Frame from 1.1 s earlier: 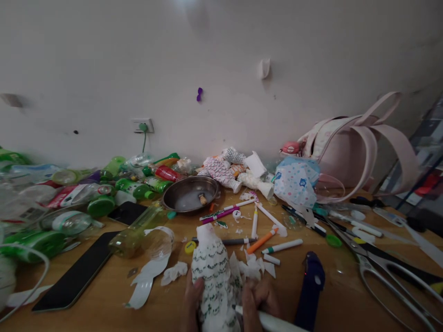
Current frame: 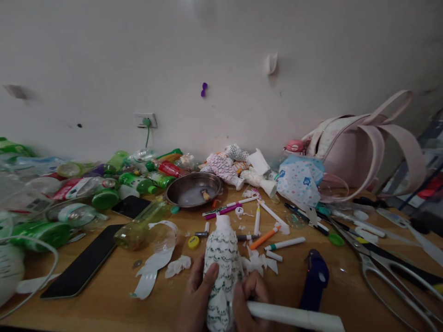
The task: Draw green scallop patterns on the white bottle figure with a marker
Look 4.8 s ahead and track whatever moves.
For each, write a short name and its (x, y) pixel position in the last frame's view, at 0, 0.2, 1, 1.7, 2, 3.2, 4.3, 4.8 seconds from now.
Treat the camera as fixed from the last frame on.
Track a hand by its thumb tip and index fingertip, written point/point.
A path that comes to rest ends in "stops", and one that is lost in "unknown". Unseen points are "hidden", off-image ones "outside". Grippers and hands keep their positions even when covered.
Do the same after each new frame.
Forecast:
white marker with green tip: (289, 316) (289, 316) (297, 327) (295, 321) (299, 323) (288, 329) (290, 296) (294, 324)
left hand: (215, 259)/(211, 252) (210, 257)/(209, 254) (209, 257)/(207, 254) (209, 257)/(208, 252) (208, 258)/(207, 250) (213, 259)/(210, 253) (203, 257)/(213, 264) (222, 270)/(207, 258)
right hand: (238, 280)/(241, 304) (240, 279)/(242, 305) (252, 289)/(249, 313) (241, 285)/(246, 309) (251, 281)/(251, 310) (243, 287)/(243, 313) (252, 271)/(253, 297) (246, 285)/(245, 311)

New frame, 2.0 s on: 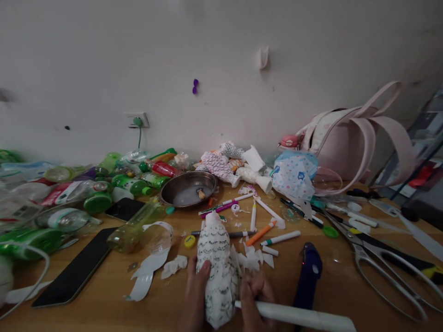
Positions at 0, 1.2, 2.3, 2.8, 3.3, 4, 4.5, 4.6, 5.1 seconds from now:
white marker with green tip: (294, 315) (283, 322) (286, 289) (289, 317) (291, 312) (287, 299) (287, 306) (288, 306) (291, 300)
left hand: (203, 257)/(204, 249) (208, 258)/(206, 251) (199, 256)/(209, 262) (218, 268)/(203, 257) (213, 268)/(204, 261) (208, 268)/(206, 262) (219, 271)/(202, 255) (217, 272)/(204, 255) (215, 272)/(198, 256)
right hand: (247, 277)/(248, 305) (239, 283)/(240, 309) (248, 268)/(250, 293) (242, 281)/(242, 307) (239, 279)/(245, 304) (245, 275)/(247, 300) (241, 275)/(244, 301) (243, 276)/(248, 301) (245, 274)/(251, 295)

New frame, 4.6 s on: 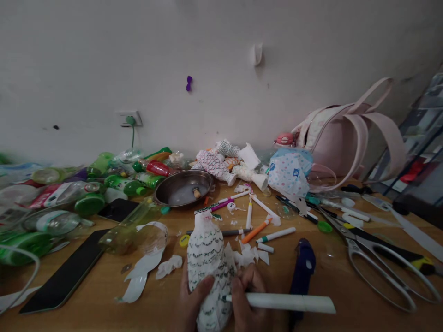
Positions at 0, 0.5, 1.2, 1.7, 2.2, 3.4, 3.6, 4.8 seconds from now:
white marker with green tip: (281, 302) (285, 295) (287, 309) (282, 303) (285, 297) (284, 305) (287, 304) (284, 292)
right hand: (236, 274)/(241, 298) (239, 272)/(245, 293) (243, 276)/(240, 300) (235, 274)/(240, 299) (238, 271)/(244, 294) (237, 272)/(240, 297) (241, 268)/(244, 292) (242, 266)/(247, 291)

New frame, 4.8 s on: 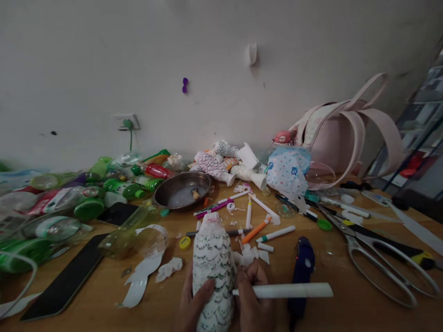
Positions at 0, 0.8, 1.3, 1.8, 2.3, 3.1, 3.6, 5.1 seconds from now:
white bottle figure with green scallops: (213, 272) (208, 270) (208, 268) (206, 268) (206, 268) (205, 268) hidden (206, 268)
white marker with green tip: (283, 291) (285, 304) (281, 304) (280, 307) (274, 302) (278, 295) (277, 294) (280, 292)
left hand: (208, 273)/(200, 257) (196, 268)/(205, 272) (206, 270)/(202, 263) (203, 270)/(200, 266) unknown
right hand: (242, 267)/(247, 291) (244, 271)/(241, 297) (239, 275)/(237, 299) (235, 275)/(236, 301) (234, 275)/(234, 298) (238, 271)/(237, 293) (237, 269)/(236, 292) (236, 267)/(241, 290)

